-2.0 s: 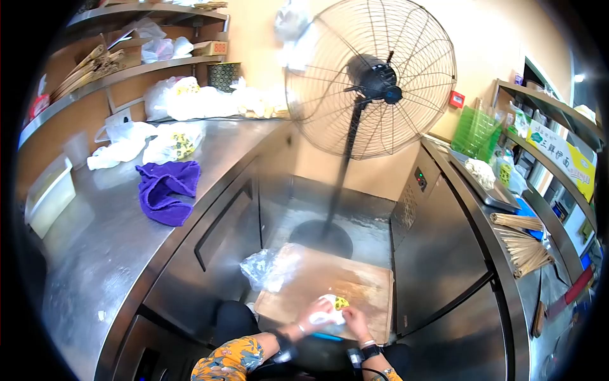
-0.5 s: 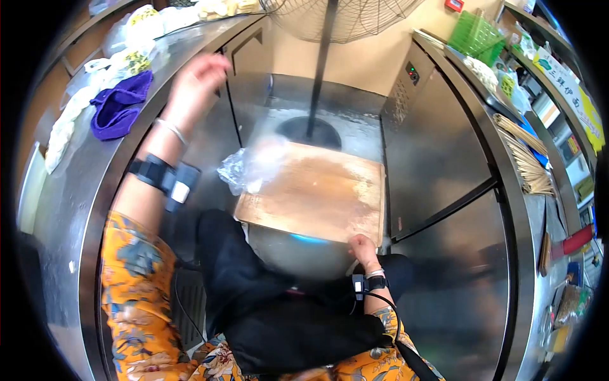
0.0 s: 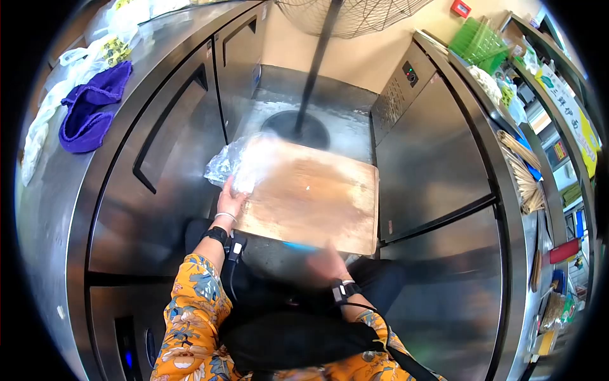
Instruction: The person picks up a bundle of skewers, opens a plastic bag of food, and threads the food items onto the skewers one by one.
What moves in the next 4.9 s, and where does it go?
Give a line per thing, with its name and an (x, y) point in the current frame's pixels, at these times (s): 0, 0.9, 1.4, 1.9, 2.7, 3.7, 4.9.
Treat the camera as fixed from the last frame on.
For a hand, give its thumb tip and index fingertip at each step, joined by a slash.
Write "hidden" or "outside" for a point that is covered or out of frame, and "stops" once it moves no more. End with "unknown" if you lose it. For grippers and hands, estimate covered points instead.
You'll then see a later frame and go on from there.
empty clear plastic bag: (238, 164) (315, 166) (331, 209) (312, 231) outside hidden hidden
wooden cutting board: (308, 195) (308, 195) (308, 195) (322, 184) (312, 178) hidden (311, 172)
left hand: (245, 195)/(231, 179) (290, 179)/(291, 176) (306, 203)/(308, 189) (284, 213)/(297, 212) (273, 194)/(277, 193) unknown
right hand: (323, 252)/(324, 250) (321, 195)/(347, 182) (319, 215)/(321, 204) (312, 244)/(315, 233) (363, 380)/(373, 380) unknown

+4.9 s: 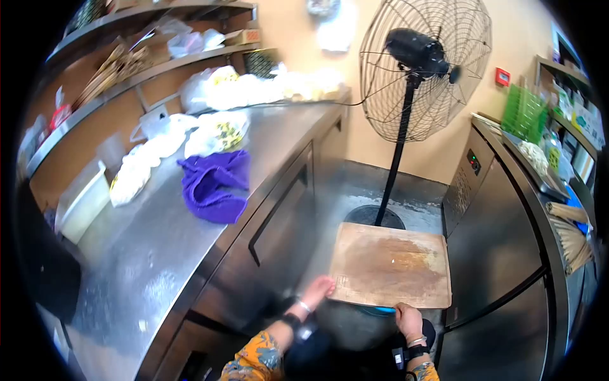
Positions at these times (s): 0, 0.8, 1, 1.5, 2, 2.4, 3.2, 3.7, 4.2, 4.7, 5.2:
wooden cutting board: (391, 266) (400, 273) (405, 272) (398, 271) (399, 270) (398, 271) (425, 271) (399, 263) (395, 260) (398, 259) (402, 263)
bundle of bamboo skewers: (580, 262) (580, 262) (580, 262) (580, 262) (582, 256) (589, 269) (332, 155) (276, 84) (273, 84) (284, 95) (272, 86)
left hand: (332, 282)/(335, 284) (358, 296)/(358, 296) (352, 283)/(354, 282) (332, 268)/(334, 270) (334, 270)/(337, 273) (334, 273)/(338, 274) (384, 225)/(389, 224) (278, 95)/(277, 98) (262, 97)/(262, 96) (261, 105)/(263, 101) (252, 102)/(248, 93)
right hand: (399, 309)/(398, 308) (415, 319)/(414, 318) (420, 317)/(419, 314) (556, 203)/(557, 199) (572, 257)/(579, 250) unknown

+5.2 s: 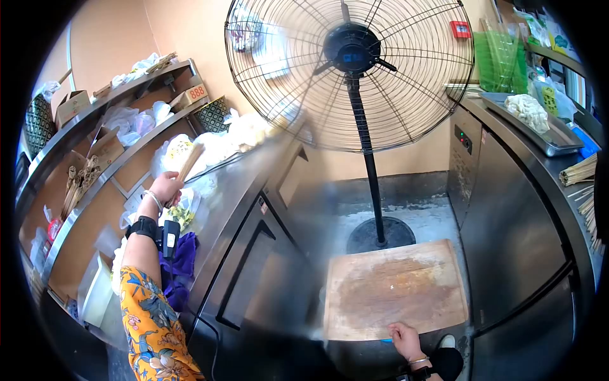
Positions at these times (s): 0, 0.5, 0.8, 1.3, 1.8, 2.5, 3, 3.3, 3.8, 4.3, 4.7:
bundle of bamboo skewers: (187, 168) (219, 140) (215, 135) (220, 125) (236, 128) (237, 127) (184, 111) (170, 94) (137, 130) (296, 50) (375, 254)
plastic bag of white food pieces: (215, 148) (215, 148) (215, 148) (215, 148) (215, 148) (215, 140) (190, 158) (173, 163) (185, 197) (333, 256) (405, 287)
plastic bag of pale yellow food: (249, 132) (249, 132) (249, 132) (249, 132) (249, 132) (251, 133) (236, 132) (222, 137) (225, 165) (222, 170) (222, 170)
left hand: (182, 186)/(180, 175) (220, 156)/(211, 149) (233, 148)/(228, 149) (230, 144)/(225, 143) (230, 156)/(227, 157) (238, 143)/(237, 146) (205, 109)/(207, 113) (200, 109)/(197, 112) (192, 144)/(192, 146) (327, 185)/(321, 191) (366, 300)/(368, 296)
right hand: (393, 332)/(391, 328) (390, 327)/(389, 323) (404, 316)/(400, 311) (423, 295)/(420, 298) (425, 293)/(423, 294) (422, 293)/(423, 295) (421, 296)/(422, 293) (415, 301)/(414, 297) (407, 339)/(406, 334) (411, 345)/(410, 341) (417, 360)/(417, 358)

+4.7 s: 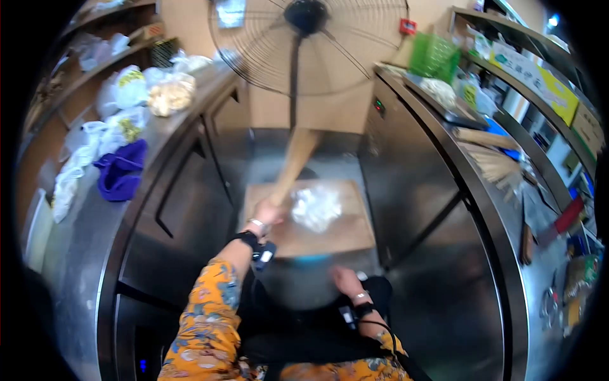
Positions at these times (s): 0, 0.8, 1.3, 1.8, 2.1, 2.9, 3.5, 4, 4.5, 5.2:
wooden cutting board: (309, 218) (309, 218) (308, 221) (303, 248) stops
bundle of bamboo skewers: (291, 171) (258, 235) (243, 234) (262, 235) (296, 245) (348, 230) stops
plastic bag of white food pieces: (316, 207) (316, 207) (316, 207) (316, 207) (316, 207) (315, 236) (316, 234) (308, 251) (291, 246) (304, 223)
left hand: (284, 206)/(285, 203) (265, 259)/(263, 264) (251, 259)/(249, 264) (263, 276)/(260, 274) (287, 289)/(285, 289) (298, 244)/(297, 249) (301, 237)/(300, 235) (300, 242)/(302, 233) (274, 231)/(271, 231) (277, 230)/(276, 229)
right hand: (334, 274)/(334, 273) (316, 260)/(314, 264) (305, 248)/(310, 249) (294, 295)/(293, 292) (289, 270)/(284, 270) (335, 234)/(336, 225) (313, 236)/(310, 228) (316, 242)/(314, 237) (315, 237)/(316, 229) (311, 240)/(308, 232)

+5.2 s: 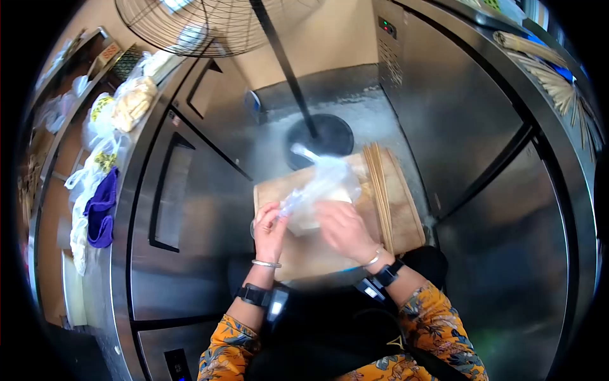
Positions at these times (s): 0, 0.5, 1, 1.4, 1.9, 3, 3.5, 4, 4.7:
bundle of bamboo skewers: (381, 197) (381, 197) (381, 197) (381, 197) (381, 197) (364, 220) (337, 248) (349, 243) (347, 254)
plastic bag of white food pieces: (322, 195) (314, 204) (322, 204) (314, 212) (308, 216) stops
left hand: (286, 215)/(286, 212) (284, 227)/(283, 228) (316, 236)/(319, 226) (278, 235)/(272, 212) (270, 230)/(271, 219) (289, 231)/(300, 221) (282, 217)/(286, 213) (282, 233)/(277, 219) (267, 219)/(273, 213)
right hand: (328, 225)/(321, 215) (326, 225)/(318, 215) (327, 231)/(324, 225) (349, 214)/(349, 209) (338, 213)/(333, 200) (356, 217)/(349, 221) (319, 235)/(315, 231) (334, 232)/(327, 225) (327, 248)/(321, 236)

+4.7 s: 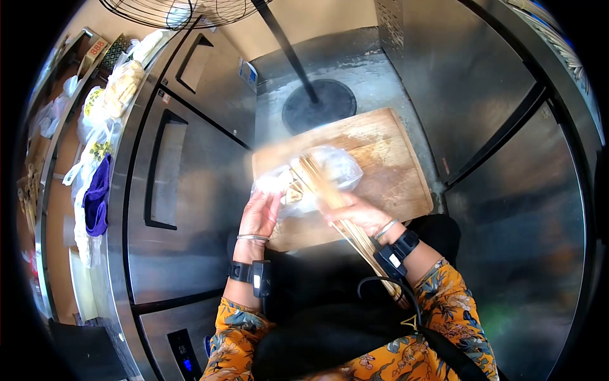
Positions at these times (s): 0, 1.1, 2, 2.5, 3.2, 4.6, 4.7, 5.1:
bundle of bamboo skewers: (346, 221) (346, 226) (355, 232) (356, 229) (350, 227) (360, 232) (362, 237) (357, 254)
left hand: (261, 187)/(268, 180) (284, 191)/(279, 181) (293, 196)/(289, 187) (285, 197)/(283, 189) (270, 189)/(268, 181) (313, 210)/(310, 200) (315, 218)/(314, 210) (284, 213)/(281, 200)
right hand: (325, 214)/(319, 201) (326, 228)/(322, 216) (335, 231)/(334, 219) (339, 222)/(333, 212) (330, 232)/(329, 220) (340, 223)/(337, 216) (346, 229)/(341, 226) (337, 245)/(336, 249)

